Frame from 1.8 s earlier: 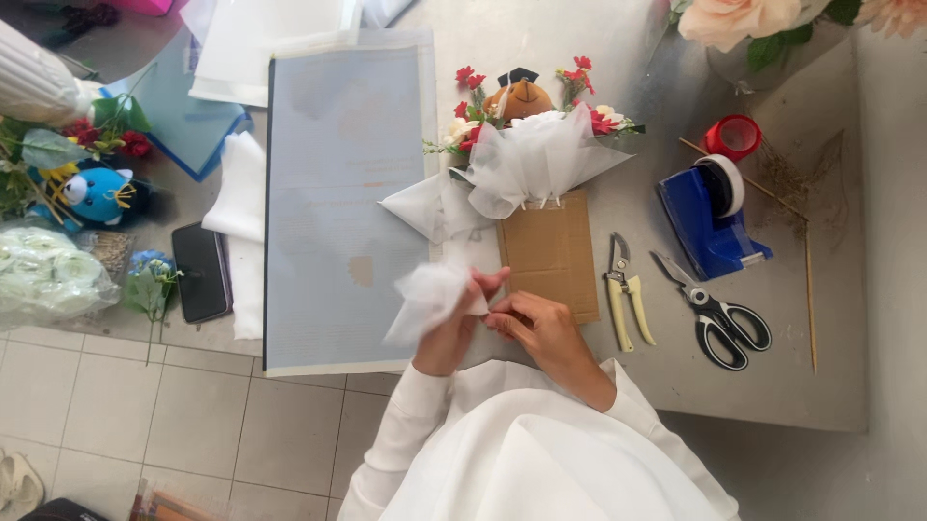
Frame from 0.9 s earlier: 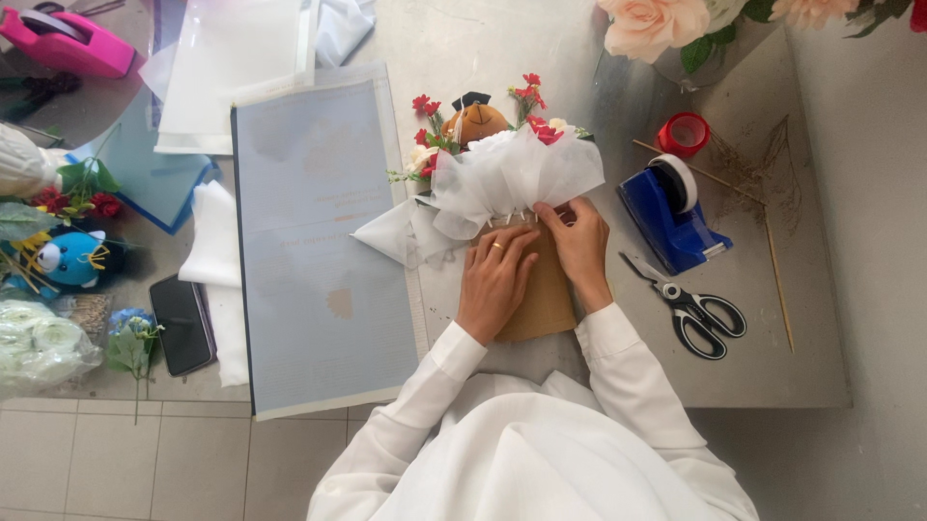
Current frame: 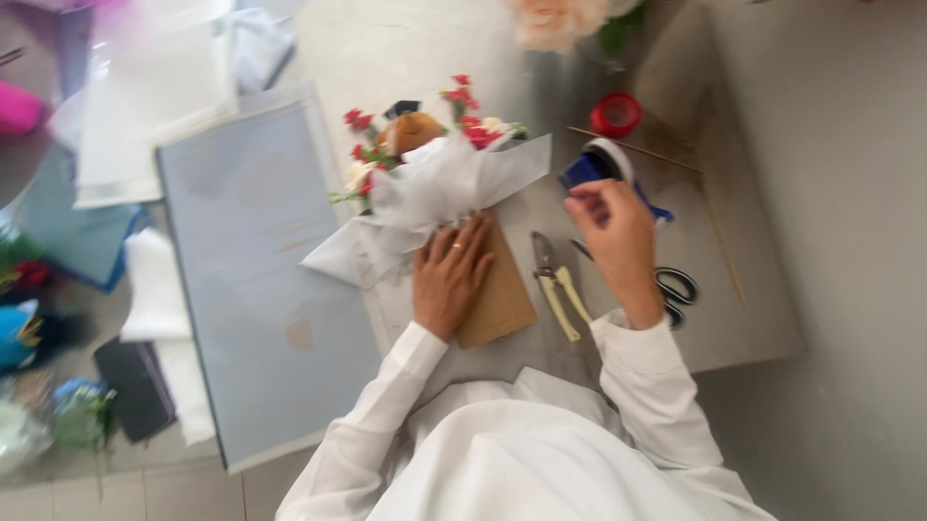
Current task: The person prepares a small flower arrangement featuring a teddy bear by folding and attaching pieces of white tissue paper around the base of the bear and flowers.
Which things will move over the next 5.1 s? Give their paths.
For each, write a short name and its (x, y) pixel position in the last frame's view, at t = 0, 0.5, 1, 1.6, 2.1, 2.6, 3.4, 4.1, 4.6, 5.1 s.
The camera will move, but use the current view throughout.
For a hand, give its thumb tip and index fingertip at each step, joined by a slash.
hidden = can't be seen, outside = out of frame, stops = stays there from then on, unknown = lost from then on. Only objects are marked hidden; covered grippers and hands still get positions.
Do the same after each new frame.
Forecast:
folded white tissue paper: (507, 171) (515, 172) (514, 171) (513, 173) (497, 154) (493, 154) (495, 168) stops
folded white tissue paper: (339, 256) (339, 256) (339, 256) (339, 256) (339, 256) (339, 256) (339, 256) (326, 259) (294, 308) (376, 305)
left hand: (493, 254)/(488, 221) (496, 252)/(495, 221) (492, 250)/(493, 218) (491, 252)/(492, 219) (490, 252)/(490, 222) (486, 254)/(487, 225) (471, 245)/(456, 220) (311, 362)/(306, 352) (289, 357)/(341, 325) (375, 314)/(378, 302)
right hand: (564, 201)/(577, 189) (652, 210)/(653, 207) (668, 235)/(675, 238) (516, 235)/(512, 209) (484, 205)/(483, 179) (481, 207)/(481, 169) (483, 207)/(517, 214) (325, 283)/(327, 275) (311, 342)/(310, 340) (403, 337)/(404, 327)

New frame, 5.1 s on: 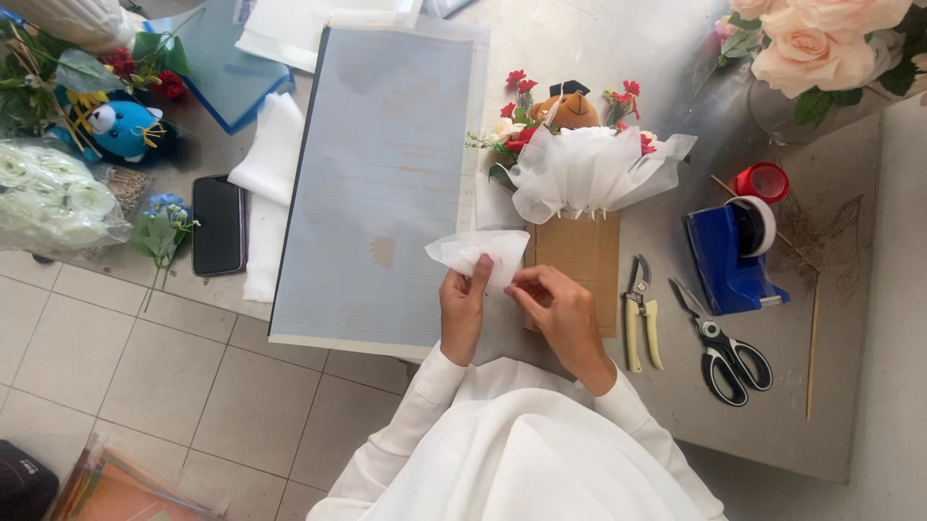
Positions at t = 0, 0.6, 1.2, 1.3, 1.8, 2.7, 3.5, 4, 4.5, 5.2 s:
folded white tissue paper: (481, 253) (500, 221) (513, 179) (511, 178) (525, 177) (512, 184) (516, 190) (522, 179) stops
left hand: (481, 260)/(482, 252) (476, 218)/(503, 210) (506, 230)/(505, 222) (523, 224)/(528, 210) (538, 205)/(526, 199) (531, 207)/(517, 201) (527, 213)/(512, 199) (536, 205)/(523, 198) (528, 212)/(520, 202) (530, 242)/(533, 218)
right hand: (509, 291)/(514, 282) (544, 263)/(573, 258) (546, 211)/(571, 207) (544, 212)/(571, 206) (545, 220)/(568, 208) (804, 300)/(804, 304) (646, 274)/(637, 254) (543, 210)/(557, 191) stops

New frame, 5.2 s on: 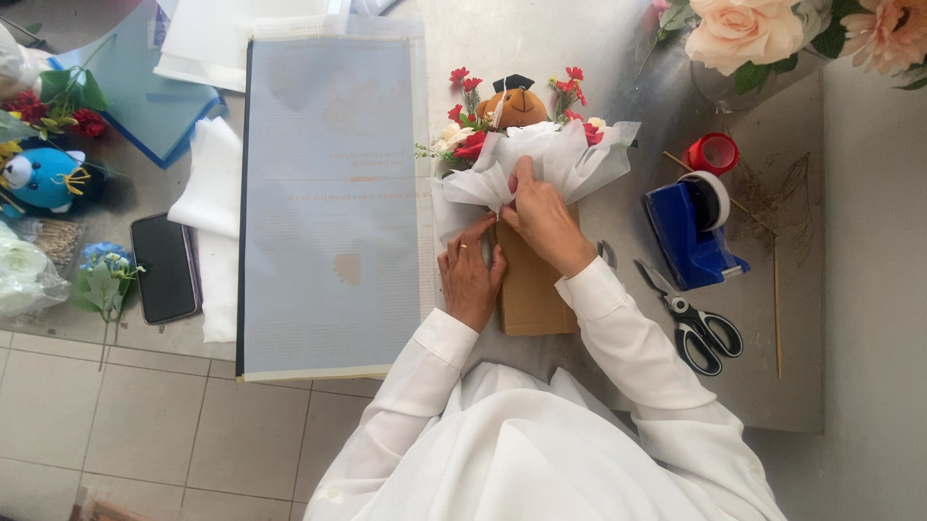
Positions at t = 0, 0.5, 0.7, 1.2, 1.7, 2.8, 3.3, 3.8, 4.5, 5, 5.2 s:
teddy bear bouquet with cardboard base: (526, 182) (526, 182) (526, 182) (533, 188) (512, 180) (546, 174) stops
folded white tissue paper: (458, 213) (458, 213) (458, 213) (458, 213) (458, 213) (458, 213) (468, 261) (522, 261) (571, 180) (568, 190) (572, 212)
left hand: (494, 247)/(493, 222) (498, 249)/(501, 218) (500, 252)/(504, 221) (507, 251)/(492, 215) (508, 245)/(489, 214) (460, 234)/(429, 227) (451, 259)/(442, 259) (496, 268)/(492, 262) (560, 217)/(555, 208) (567, 227)/(550, 224) (555, 231)/(546, 218)
right hand: (503, 210)/(512, 187) (512, 212)/(519, 187) (519, 214)/(535, 207) (557, 248)/(573, 224) (555, 245)/(563, 226) (574, 244)/(577, 222) (589, 238)/(593, 219) (550, 307)/(532, 262) (588, 230)/(582, 214) (572, 246)/(582, 238) (606, 237)/(591, 241)

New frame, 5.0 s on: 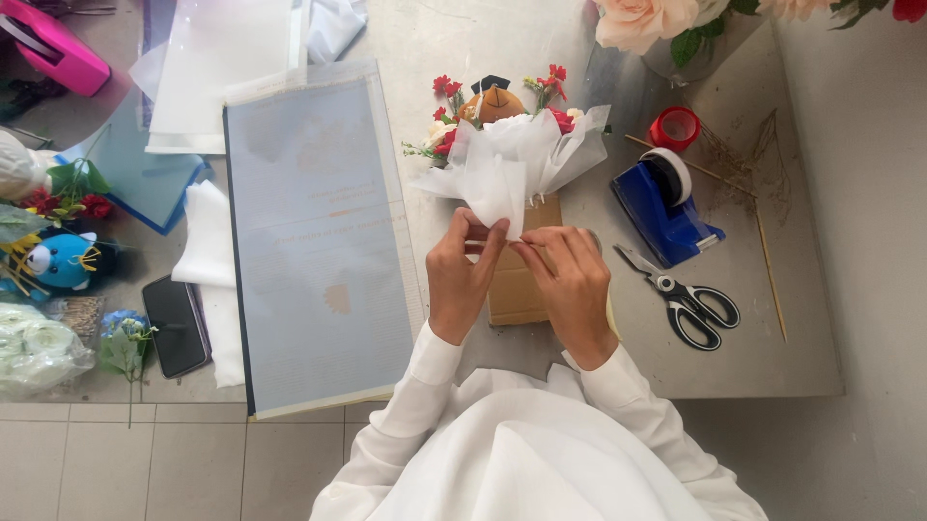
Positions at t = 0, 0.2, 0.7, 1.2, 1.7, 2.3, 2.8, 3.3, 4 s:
folded white tissue paper: (494, 191) (503, 211) (504, 174) (520, 157) (507, 167) (506, 166) stops
left hand: (506, 225)/(492, 225) (495, 231)/(489, 220) (526, 222)/(505, 191) (515, 177)/(495, 145) (496, 235)/(509, 217) (517, 233)/(511, 213) (514, 233)/(510, 205) (513, 234)/(507, 196) (506, 230)/(507, 204)
right hand: (514, 242)/(522, 234) (544, 228)/(535, 235) (528, 218)/(520, 241) (511, 203)/(536, 191) (512, 199)/(516, 199) (520, 192)/(514, 200) (511, 181)/(503, 181) (527, 170)/(514, 185) (510, 196)/(507, 195)

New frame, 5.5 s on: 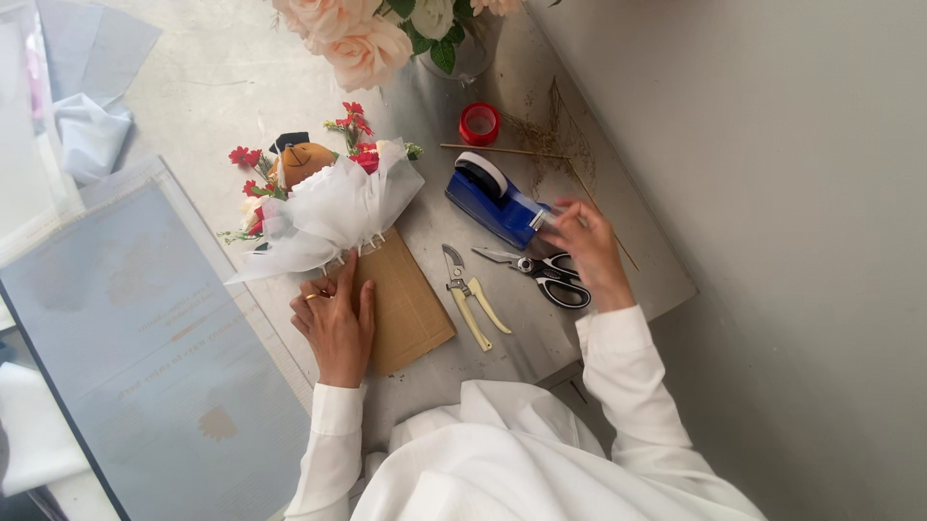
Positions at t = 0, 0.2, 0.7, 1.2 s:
folded white tissue paper: (336, 217) (338, 217) (321, 222) (318, 227)
left hand: (366, 283)/(355, 257) (368, 283)/(357, 257) (342, 282)/(342, 258) (334, 274)/(343, 271)
right hand: (553, 212)/(552, 223) (553, 233)/(560, 233) (382, 262)/(373, 237) (344, 248)/(349, 224)

